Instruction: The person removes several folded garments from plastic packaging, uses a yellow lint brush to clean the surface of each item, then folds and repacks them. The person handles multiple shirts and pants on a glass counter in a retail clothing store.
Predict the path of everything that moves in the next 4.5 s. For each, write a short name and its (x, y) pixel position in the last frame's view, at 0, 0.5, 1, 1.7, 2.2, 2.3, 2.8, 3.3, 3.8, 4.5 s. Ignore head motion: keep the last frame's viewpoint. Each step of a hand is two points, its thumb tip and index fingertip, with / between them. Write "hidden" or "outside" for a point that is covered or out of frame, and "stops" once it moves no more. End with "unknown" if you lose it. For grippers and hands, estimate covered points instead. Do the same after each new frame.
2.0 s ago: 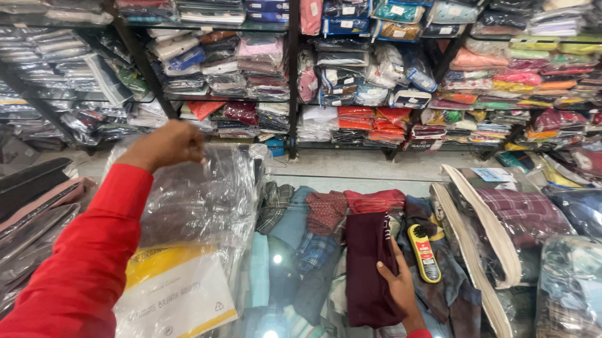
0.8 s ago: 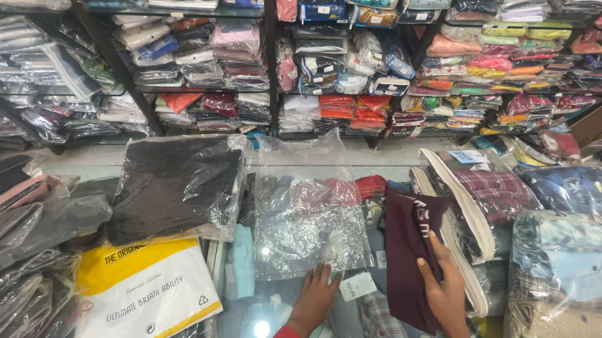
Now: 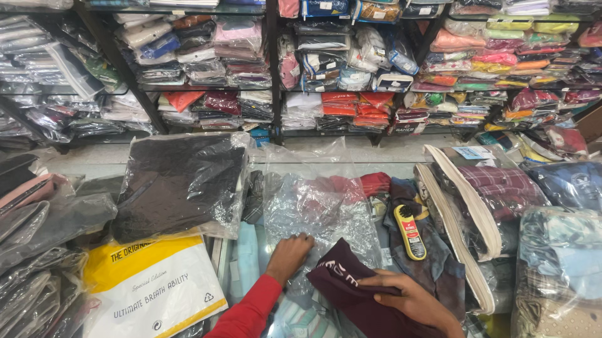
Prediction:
clear plastic bag: (318, 211) (343, 203) (345, 231) (335, 245) (334, 238) (336, 239) (332, 240) (331, 215) (331, 222) (334, 219)
folded maroon T-shirt: (367, 293) (358, 266) (326, 228) (329, 224) (333, 198) (334, 199) (330, 204) (330, 204) (330, 204) (328, 212)
left hand: (305, 250)/(307, 242) (347, 256)/(356, 245) (331, 285)/(331, 271) (276, 298)/(272, 297) (276, 298)/(270, 287) (274, 303)/(269, 277) (257, 280)/(274, 251) (270, 244)/(269, 248) (276, 237)/(267, 245) (303, 226)/(304, 220)
right hand: (375, 298)/(361, 282) (363, 262)/(359, 240) (339, 230)/(344, 217) (297, 269)/(298, 242) (307, 237)/(305, 216) (312, 258)/(308, 243) (408, 269)/(399, 245) (386, 260)/(381, 254) (329, 253)/(326, 231) (334, 249)/(335, 229)

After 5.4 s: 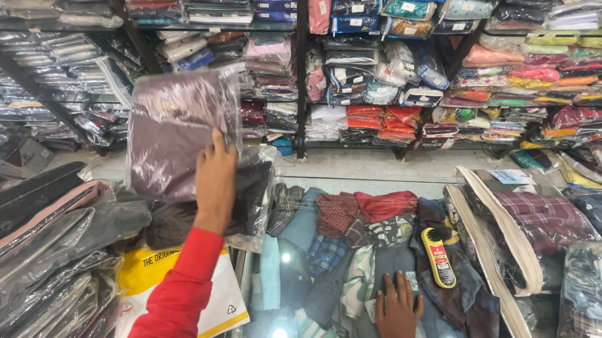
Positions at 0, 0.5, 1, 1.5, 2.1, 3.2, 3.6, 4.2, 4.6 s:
clear plastic bag: (184, 133) (205, 194) stops
folded maroon T-shirt: (181, 137) (201, 194) (204, 188) stops
pink-bordered plastic bag: (52, 212) (52, 212) (52, 212) (52, 212) (42, 215) (87, 172) (249, 209) (335, 271) (346, 273)
folded navy pants: hidden hidden hidden hidden (52, 215) (83, 184) (245, 223) (330, 272) (344, 275)
grey garment in plastic wrap: (80, 235) (80, 235) (6, 277) (33, 272) (32, 236) stops
left hand: (225, 159)/(227, 149) (255, 215)/(247, 210) (101, 230)/(67, 221) (76, 245)/(80, 250) (114, 200)/(107, 183) (29, 189)/(18, 173) (192, 183)/(199, 163) (290, 263)/(270, 244) (314, 240)/(307, 245)
right hand: (381, 295)/(389, 276) (383, 294)/(391, 275) (379, 288)/(387, 270) (378, 289)/(387, 270) (376, 289)/(384, 271) (381, 291)/(389, 276) (416, 277)/(401, 268) (418, 292)/(409, 286) (423, 288)/(402, 282)

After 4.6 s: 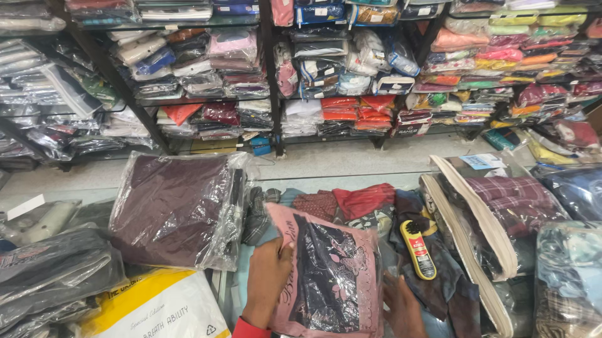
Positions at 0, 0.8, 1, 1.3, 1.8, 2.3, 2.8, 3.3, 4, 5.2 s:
pink-bordered plastic bag: (325, 274) (277, 234) (170, 220) (83, 279) (62, 322) (87, 308) stops
folded navy pants: (325, 274) (307, 237) (316, 243) (317, 256) (337, 263) (310, 259) stops
yellow lint brush: (419, 249) (419, 249) (419, 249) (419, 249) (419, 249) (419, 249) (419, 249) (413, 250) (343, 268) (357, 276)
blue-brown tie-dye cloth: (442, 284) (442, 284) (442, 284) (442, 284) (442, 284) (442, 284) (442, 284) (445, 279) (432, 271) (432, 271)
left hand: (289, 244)/(283, 249) (278, 123)/(271, 141) (131, 124)/(121, 143) (73, 255)/(65, 260) (127, 309)/(126, 293) (362, 281)/(338, 239) (322, 275)/(313, 249) (339, 281)/(322, 255) stops
right hand: (405, 277)/(385, 273) (368, 250)/(339, 238) (364, 254)/(354, 246) (366, 263)/(367, 254) (387, 256)/(393, 241) (377, 259)/(362, 246) (408, 266)/(422, 250) (414, 271)/(417, 249) (361, 281)/(344, 250) (369, 278)/(360, 260)

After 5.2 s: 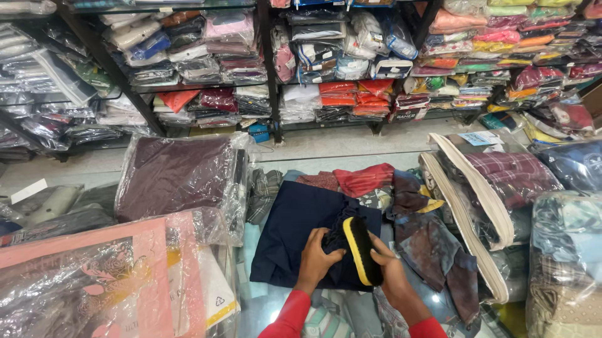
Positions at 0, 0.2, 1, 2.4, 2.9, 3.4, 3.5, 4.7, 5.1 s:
folded navy pants: (315, 237) (315, 237) (315, 235) (315, 235) (315, 234) (316, 233) (314, 236) (298, 215) (322, 218)
yellow lint brush: (360, 251) (348, 257) (346, 243) (349, 245) (381, 229) (362, 234) (339, 256) (376, 227) (387, 225)
left hand: (343, 251)/(329, 232) (339, 251)/(328, 228) (341, 255)/(330, 229) (342, 261)/(330, 229) (340, 261)/(331, 231) (340, 260)/(330, 229) (337, 263)/(331, 231) (237, 196)/(210, 169) (319, 225)/(307, 203)
right hand: (372, 251)/(363, 235) (349, 258)/(352, 236) (343, 249)/(356, 235) (347, 249)/(362, 234) (370, 231)/(384, 230) (356, 240)/(371, 228) (343, 259)/(351, 235) (377, 228)/(370, 218) (399, 225)/(390, 213)

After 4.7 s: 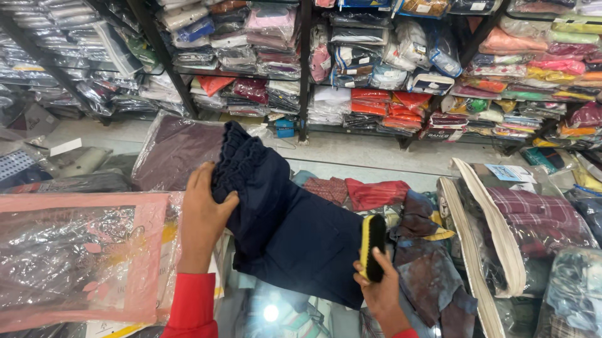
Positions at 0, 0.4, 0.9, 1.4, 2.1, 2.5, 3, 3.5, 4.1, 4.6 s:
folded navy pants: (287, 223) (310, 231) (324, 243) (327, 263) (327, 263) (327, 263) (327, 263) (325, 256) (328, 257) (329, 257)
yellow lint brush: (373, 247) (384, 247) (364, 241) (316, 250) (332, 236) (331, 257) (410, 234) stops
blue-brown tie-dye cloth: (428, 272) (428, 272) (428, 272) (428, 272) (428, 272) (428, 272) (444, 268) (434, 271) (434, 271) (444, 266)
left hand: (233, 192)/(211, 162) (308, 237)/(301, 211) (275, 250)/(262, 235) (295, 272)/(280, 249) (292, 268)/(281, 244) (293, 269)/(283, 244) (293, 267)/(284, 243) (340, 246)/(330, 234) (331, 241)/(331, 238) (330, 255)/(326, 244)
right hand: (373, 249)/(368, 236) (397, 250)/(390, 235) (378, 244)/(376, 229) (325, 265)/(321, 243) (345, 245)/(335, 227) (348, 264)/(334, 250) (402, 245)/(416, 224) (352, 256)/(351, 247) (359, 269)/(354, 258) (401, 249)/(411, 231)

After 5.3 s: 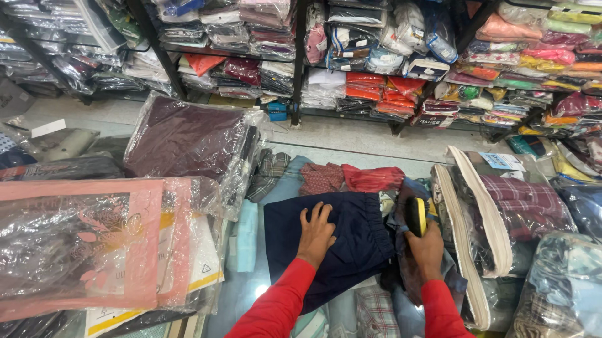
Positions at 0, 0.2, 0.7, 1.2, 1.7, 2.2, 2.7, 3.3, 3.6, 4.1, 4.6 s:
folded navy pants: (326, 244) (325, 247) (317, 252) (317, 252) (320, 250) (325, 252) (319, 190) (298, 215) stops
yellow lint brush: (417, 218) (418, 220) (374, 224) (368, 210) (376, 228) (423, 261) (423, 265) (367, 219) (303, 225) (343, 204) (350, 217)
blue-brown tie-dye cloth: (421, 252) (408, 248) (409, 264) stops
left hand: (333, 240)/(331, 232) (330, 241)/(326, 232) (284, 239)/(282, 214) (283, 240)/(281, 215) (286, 240)/(254, 218) (293, 212)/(294, 214) (310, 241)/(338, 227) (301, 258)/(301, 230) (299, 259)/(300, 236) (300, 258)/(301, 235) (298, 257)/(287, 239)
right hand: (407, 228)/(424, 216) (419, 223)/(421, 220) (367, 227)/(376, 217) (362, 216)/(377, 208) (375, 229)/(386, 224) (419, 260)/(417, 259) (419, 262)/(419, 259) (353, 224)/(369, 219) (305, 236)/(301, 216) (333, 217)/(342, 199) (347, 232)/(357, 218)

